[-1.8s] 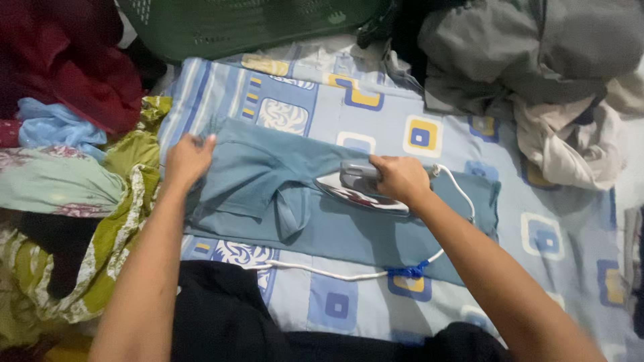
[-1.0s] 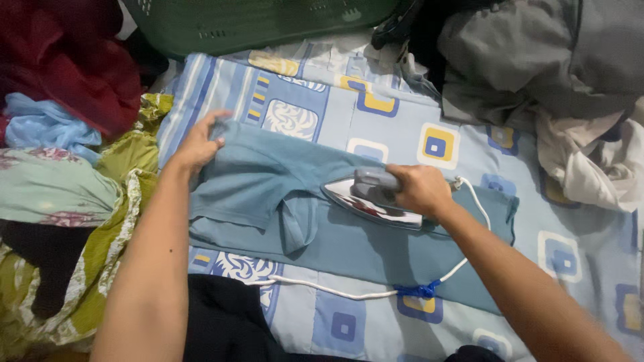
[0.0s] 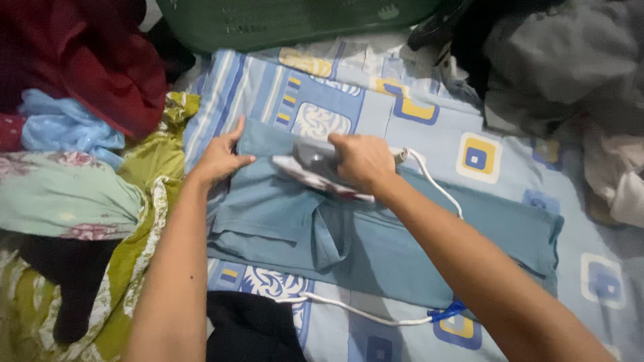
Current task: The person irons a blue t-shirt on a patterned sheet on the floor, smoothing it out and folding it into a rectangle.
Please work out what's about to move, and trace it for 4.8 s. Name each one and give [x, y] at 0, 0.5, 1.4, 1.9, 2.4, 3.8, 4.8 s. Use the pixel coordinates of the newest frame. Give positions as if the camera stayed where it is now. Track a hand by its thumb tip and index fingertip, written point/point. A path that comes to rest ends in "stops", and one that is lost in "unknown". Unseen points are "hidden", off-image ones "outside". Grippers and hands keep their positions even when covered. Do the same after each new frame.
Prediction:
gray electric iron with white cord: [327, 168] [300, 156] [327, 161] [445, 206] [511, 229] [587, 249] [587, 249]
blue t-shirt with white print: [377, 221] [377, 221] [379, 223] [378, 223] [378, 223] [392, 227] [393, 243]
left hand: [251, 162]/[239, 118] [241, 159]/[212, 115] [246, 127]/[237, 129] [370, 161]/[361, 140] [387, 187]/[374, 156] [239, 190]/[224, 191] [274, 156]/[269, 176]
right hand: [340, 163]/[339, 152] [316, 150]/[313, 133] [335, 147]/[339, 132] [465, 197]/[465, 184] [533, 219]/[538, 208] [302, 241]/[297, 210] [283, 204]/[285, 189]

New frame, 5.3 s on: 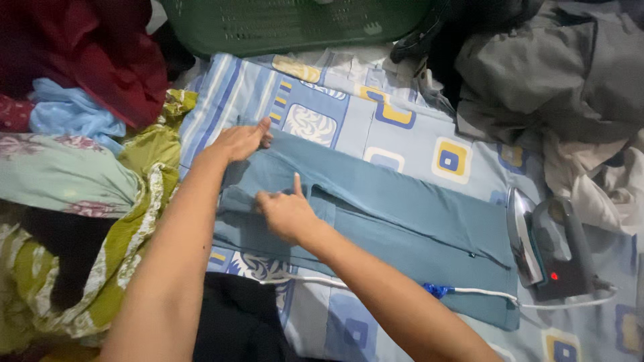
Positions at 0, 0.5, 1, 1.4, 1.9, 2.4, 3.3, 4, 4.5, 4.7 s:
gray electric iron with white cord: [546, 246] [546, 246] [546, 246] [546, 246] [546, 246] [529, 235] [445, 198] [377, 173] [294, 180] [291, 192]
blue t-shirt with white print: [364, 223] [363, 226] [362, 220] [359, 213] [377, 230] [377, 230] [377, 230] [377, 230] [369, 220] [363, 219]
left hand: [267, 121]/[268, 140] [265, 107]/[267, 138] [267, 137]/[259, 136] [311, 154]/[296, 128] [384, 193]/[368, 164] [434, 232]/[426, 199] [374, 216]/[364, 187] [221, 190]/[199, 173] [229, 219]/[212, 209] [228, 218]/[210, 211]
right hand: [265, 208]/[266, 200] [281, 183]/[286, 177] [318, 195]/[337, 173] [303, 226]/[306, 191] [475, 205]/[469, 197] [543, 229]/[561, 217] [459, 194]/[456, 177] [383, 160]/[389, 136] [299, 166]/[304, 151] [295, 178]/[300, 163]

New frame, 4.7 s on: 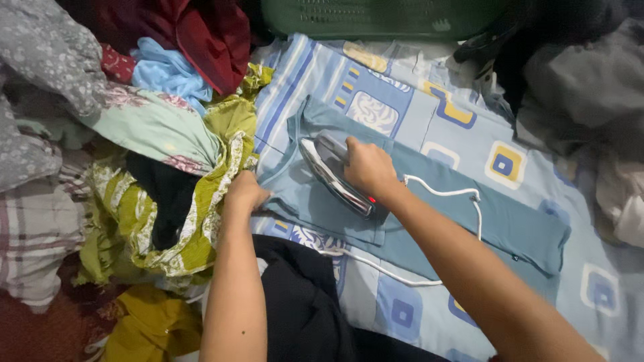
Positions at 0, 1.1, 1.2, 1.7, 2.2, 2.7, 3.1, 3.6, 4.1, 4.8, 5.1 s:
gray electric iron with white cord: [342, 175] [338, 211] [328, 204] [404, 267] [478, 281] [550, 239] [544, 233] [639, 291] outside outside outside
blue t-shirt with white print: [408, 209] [409, 206] [410, 214] [414, 214] [402, 210] [402, 210] [402, 210] [402, 210] [402, 210] [399, 209] [393, 206]
left hand: [272, 195]/[254, 187] [265, 181]/[250, 178] [264, 183]/[253, 181] [259, 175]/[244, 165] [369, 219]/[364, 188] [376, 182]/[376, 174] [374, 186]/[374, 176] [474, 265]/[481, 236] [490, 277]/[498, 248] [497, 262]/[484, 230] [521, 237]/[484, 214]
right hand: [346, 162]/[352, 149] [349, 193]/[344, 175] [333, 185]/[335, 170] [414, 256]/[410, 230] [474, 259]/[477, 245] [535, 230]/[543, 201] [529, 221]/[536, 210] [616, 263]/outside [610, 288]/[625, 296] [519, 250]/[542, 258] [498, 239]/[496, 232]

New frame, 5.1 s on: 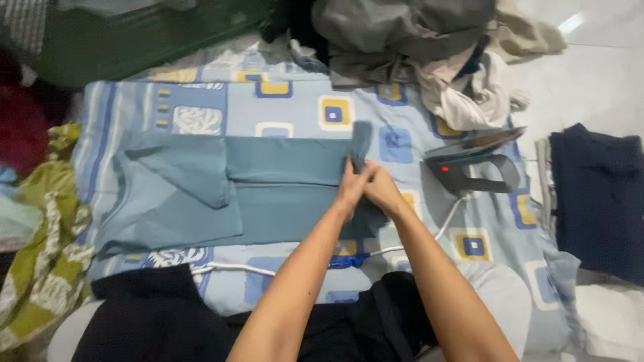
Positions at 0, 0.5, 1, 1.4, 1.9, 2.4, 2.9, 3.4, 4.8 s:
blue t-shirt with white print: [247, 191] [292, 194] [263, 192] [264, 191] [265, 183] [268, 186] stops
left hand: [371, 167]/[351, 160] [404, 154]/[403, 144] [188, 173]/[206, 175] [207, 193]/[194, 165] [208, 210]/[193, 167] [206, 228]/[201, 190] [245, 201]/[232, 180] [267, 199]/[257, 176] [288, 174]/[280, 153]
right hand: [360, 177]/[362, 171] [404, 138]/[402, 128] [341, 183]/[340, 175] [330, 179]/[334, 169] [328, 239]/[340, 192] [351, 220]/[338, 197] [348, 197]/[351, 169] [315, 194]/[323, 169] [291, 168]/[288, 147]

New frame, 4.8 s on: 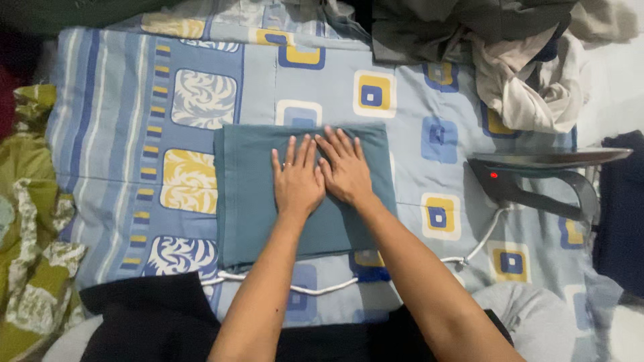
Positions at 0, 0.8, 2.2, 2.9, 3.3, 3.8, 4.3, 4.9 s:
gray electric iron with white cord: [538, 181] [538, 181] [373, 181] [381, 142] [370, 162] [329, 152] [288, 135] [277, 163]
left hand: [319, 171]/[312, 145] [260, 162]/[225, 145] [257, 180]/[232, 168] [246, 144]/[225, 139] [242, 149]/[224, 147] [239, 154]/[224, 157] [238, 172]/[219, 167] [249, 219]/[234, 212]
right hand: [322, 164]/[321, 138] [395, 167]/[413, 154] [385, 166]/[396, 159] [393, 128]/[395, 118] [382, 152]/[386, 140] [342, 141]/[340, 129] [297, 123]/[295, 111] [288, 147]/[280, 133]

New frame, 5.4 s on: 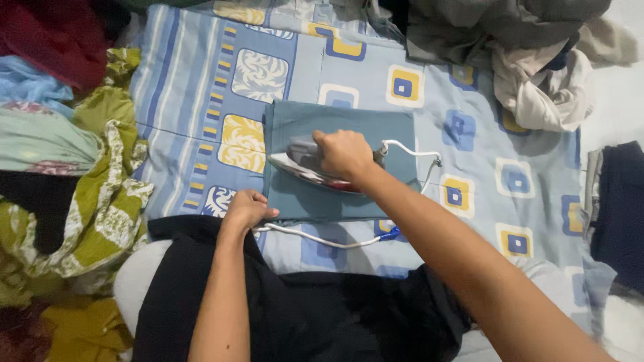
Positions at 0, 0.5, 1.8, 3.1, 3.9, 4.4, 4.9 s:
gray electric iron with white cord: [320, 164] [320, 196] [467, 171] [467, 171] [451, 163] [338, 173] [281, 153]
blue t-shirt with white print: [341, 161] [341, 161] [344, 166] [334, 132] [325, 128] [330, 135] [330, 131]
left hand: [277, 214]/[266, 204] [265, 207]/[252, 198] [337, 207]/[330, 200] [234, 150]/[252, 146] [242, 143]/[237, 142] [245, 151]/[242, 155] [247, 156]/[245, 158]
right hand: [325, 153]/[321, 145] [327, 184]/[324, 175] [407, 156]/[416, 143] [384, 209]/[375, 192] [455, 148]/[473, 127] [349, 165]/[339, 150] [285, 144]/[284, 130]

